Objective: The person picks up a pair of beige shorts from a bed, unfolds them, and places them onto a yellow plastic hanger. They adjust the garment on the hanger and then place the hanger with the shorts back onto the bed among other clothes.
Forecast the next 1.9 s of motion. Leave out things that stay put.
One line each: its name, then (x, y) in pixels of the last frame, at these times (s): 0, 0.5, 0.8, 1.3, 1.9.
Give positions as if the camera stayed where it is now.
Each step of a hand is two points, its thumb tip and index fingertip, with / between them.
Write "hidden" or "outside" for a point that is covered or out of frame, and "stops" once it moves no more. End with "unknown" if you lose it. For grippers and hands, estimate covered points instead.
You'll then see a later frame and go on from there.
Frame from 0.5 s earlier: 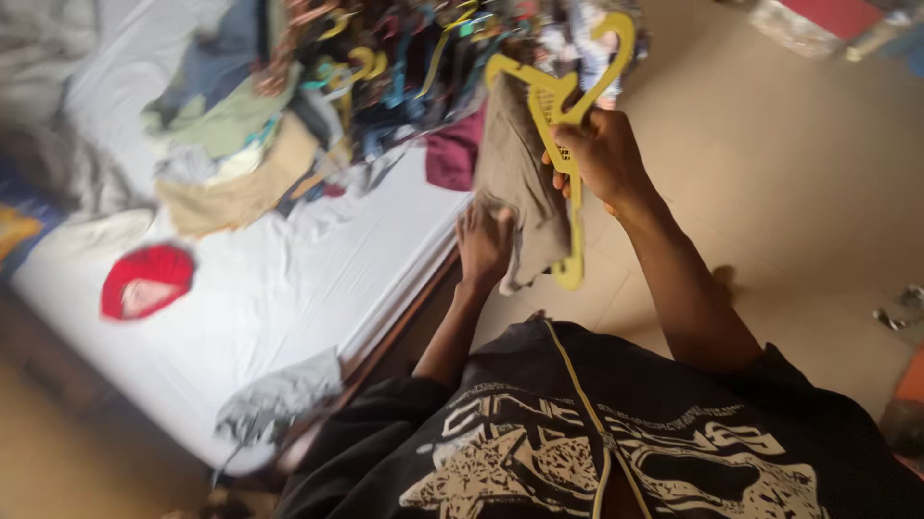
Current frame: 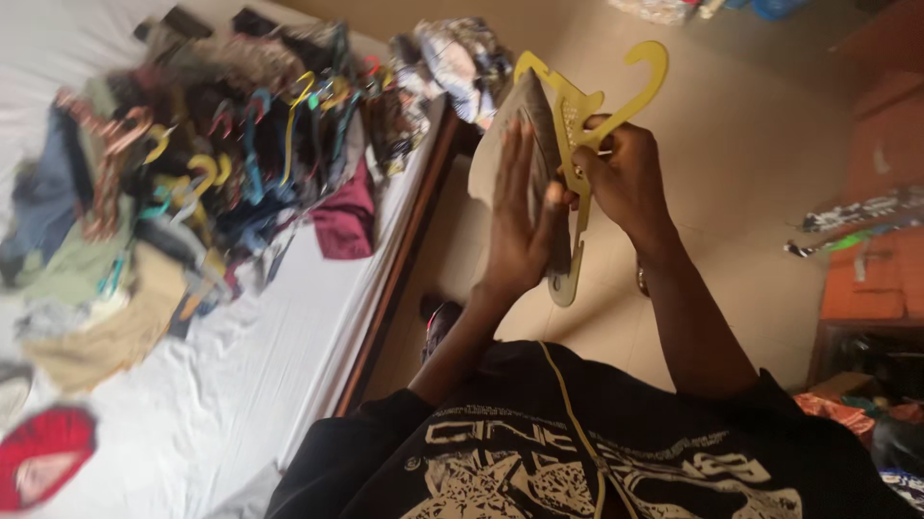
yellow plastic hanger: (575, 161) (812, 57) outside outside outside
beige shorts: (525, 166) (745, 92) outside outside outside
left hand: (548, 198)/(516, 144) (644, 25)/(645, 7) outside/(834, 3) outside outside
right hand: (578, 150)/(571, 137) (845, 61)/(828, 51) outside outside outside

